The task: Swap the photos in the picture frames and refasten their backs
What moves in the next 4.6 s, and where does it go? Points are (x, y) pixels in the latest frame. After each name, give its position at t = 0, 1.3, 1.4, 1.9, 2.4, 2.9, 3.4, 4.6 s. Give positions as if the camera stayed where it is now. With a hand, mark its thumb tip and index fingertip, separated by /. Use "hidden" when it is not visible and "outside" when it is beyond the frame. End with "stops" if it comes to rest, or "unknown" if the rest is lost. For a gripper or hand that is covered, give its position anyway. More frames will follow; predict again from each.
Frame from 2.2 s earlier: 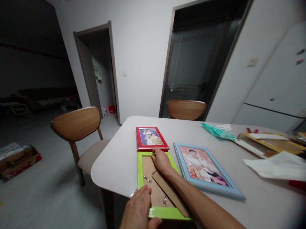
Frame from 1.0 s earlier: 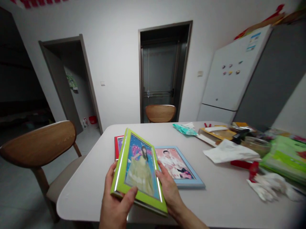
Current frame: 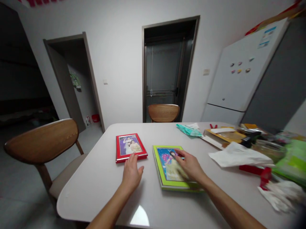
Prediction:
larger red picture frame: (130, 146) (125, 195) (127, 196) stops
left hand: (141, 168)/(138, 156) (107, 199)/(102, 181) (108, 201)/(101, 184) (109, 203)/(106, 184) (109, 203)/(108, 184) stops
right hand: (174, 156)/(172, 150) outside/(101, 223) outside/(102, 228) (136, 188)/(132, 183) (138, 179)/(135, 182) (126, 216)/(124, 216) (115, 189)/(117, 190) (128, 195)/(129, 186)

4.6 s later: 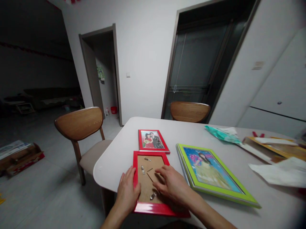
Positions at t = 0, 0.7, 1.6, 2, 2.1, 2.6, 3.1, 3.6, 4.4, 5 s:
larger brown backing board: (154, 179) (144, 171) (114, 175) stops
purple wedding photo: hidden hidden (158, 172) (146, 162) (135, 168) (132, 176) (134, 177) (129, 158) (163, 179) (161, 179)
left hand: (137, 182)/(136, 168) (125, 165)/(128, 166) (149, 191)/(145, 170) (144, 180)/(145, 163) (129, 176)/(125, 160) (118, 186)/(116, 175) (128, 201)/(134, 180) (123, 169)/(126, 160) (150, 197)/(149, 178) (159, 213)/(155, 190)
right hand: (155, 181)/(154, 173) (153, 171)/(150, 163) (170, 163)/(170, 151) (169, 165)/(168, 151) (172, 168)/(169, 155) (173, 174)/(170, 168) (154, 174)/(150, 165) (146, 163)/(143, 156) (172, 166)/(164, 158) (166, 163)/(165, 163)

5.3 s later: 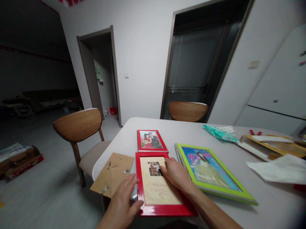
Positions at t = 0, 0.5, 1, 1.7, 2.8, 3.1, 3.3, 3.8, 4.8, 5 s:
larger brown backing board: (114, 175) (114, 175) (142, 177) (156, 178) (156, 177) (157, 175) (158, 175) (156, 177) stops
left hand: (136, 200)/(139, 180) (102, 192)/(103, 179) (136, 199)/(135, 182) (157, 219)/(152, 190) (153, 218)/(150, 192) (154, 215)/(149, 193) (153, 215)/(149, 192) (153, 217)/(149, 190) (153, 218)/(149, 202) (152, 216)/(150, 201)
right hand: (162, 165)/(163, 162) (114, 198)/(120, 182) (162, 195)/(152, 177) (169, 194)/(161, 184) (166, 189)/(156, 185) (164, 204)/(155, 202) (164, 204)/(156, 205) (148, 172)/(145, 174) (148, 157)/(149, 159) (148, 156)/(150, 157)

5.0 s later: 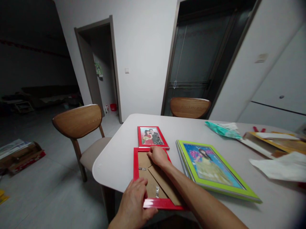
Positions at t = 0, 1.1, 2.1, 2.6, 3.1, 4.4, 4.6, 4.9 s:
larger red picture frame: (155, 176) (182, 161) (212, 161) (213, 164) stops
smaller red picture frame: (152, 137) (152, 137) (153, 136) (151, 166) (153, 158) (148, 169) (148, 168) (151, 171)
larger brown backing board: (155, 176) (176, 153) hidden hidden hidden hidden hidden hidden
photo of couple in red dress and dark suit: (152, 136) (152, 136) (153, 135) (152, 164) (151, 156) hidden hidden hidden
left hand: (152, 213)/(150, 198) (178, 189)/(154, 155) (163, 153)/(159, 141) (158, 202)/(156, 178) (154, 183)/(155, 165) (142, 196)/(142, 183) (141, 197)/(143, 190) (142, 200)/(143, 193)
right hand: (149, 152)/(151, 154) (186, 159)/(179, 153) (200, 155)/(195, 147) (168, 169)/(164, 159) (174, 159)/(171, 148) (151, 184)/(145, 183) (147, 183)/(145, 184) (155, 169)/(151, 167)

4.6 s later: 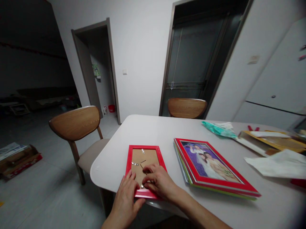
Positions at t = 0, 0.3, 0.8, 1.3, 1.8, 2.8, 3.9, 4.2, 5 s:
smaller red picture frame: (146, 169) (148, 172) (149, 174) (148, 174) (148, 174) (156, 178) (156, 178) (156, 178) (153, 175)
smaller brown backing board: (146, 168) (148, 172) (149, 173) (148, 174) (147, 174) (154, 176) (120, 169) (117, 171) (110, 171)
photo of couple in red dress and dark suit: hidden hidden hidden hidden hidden hidden (155, 175) (154, 175) (131, 165)
left hand: (140, 199)/(141, 191) (140, 202)/(142, 195) (141, 205)/(143, 195) (141, 204)/(143, 194) (141, 205)/(142, 194) (145, 199)/(142, 176) (106, 168)/(106, 167) (103, 169)/(101, 163) (129, 174)/(127, 160)
right hand: (146, 185)/(143, 185) (153, 170)/(149, 168) (160, 164)/(158, 167) (137, 165)/(137, 169) (144, 157)/(144, 157) (159, 176)/(154, 168) (168, 174)/(166, 163) (171, 170)/(167, 159) (167, 164)/(165, 150)

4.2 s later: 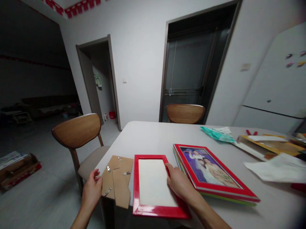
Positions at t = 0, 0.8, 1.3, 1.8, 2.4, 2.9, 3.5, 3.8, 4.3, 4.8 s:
photo of couple in red dress and dark suit: (155, 182) (132, 171) (134, 181) (137, 181) (126, 160) (155, 174) (155, 178) stops
left hand: (105, 175)/(102, 170) (129, 180)/(128, 166) (121, 192)/(120, 180) (126, 206)/(133, 186) (118, 175)/(119, 167) (139, 186)/(134, 173) (148, 211)/(149, 194) (147, 211)/(148, 192) (104, 198)/(105, 182) (119, 195)/(117, 182)
right hand: (171, 176)/(167, 166) (167, 170)/(164, 156) (170, 178)/(166, 168) (169, 177)/(166, 168) (155, 176)/(151, 169) (166, 162)/(163, 158) (161, 166)/(158, 164) (161, 168)/(163, 164) (126, 192)/(127, 181) (137, 194)/(132, 179)

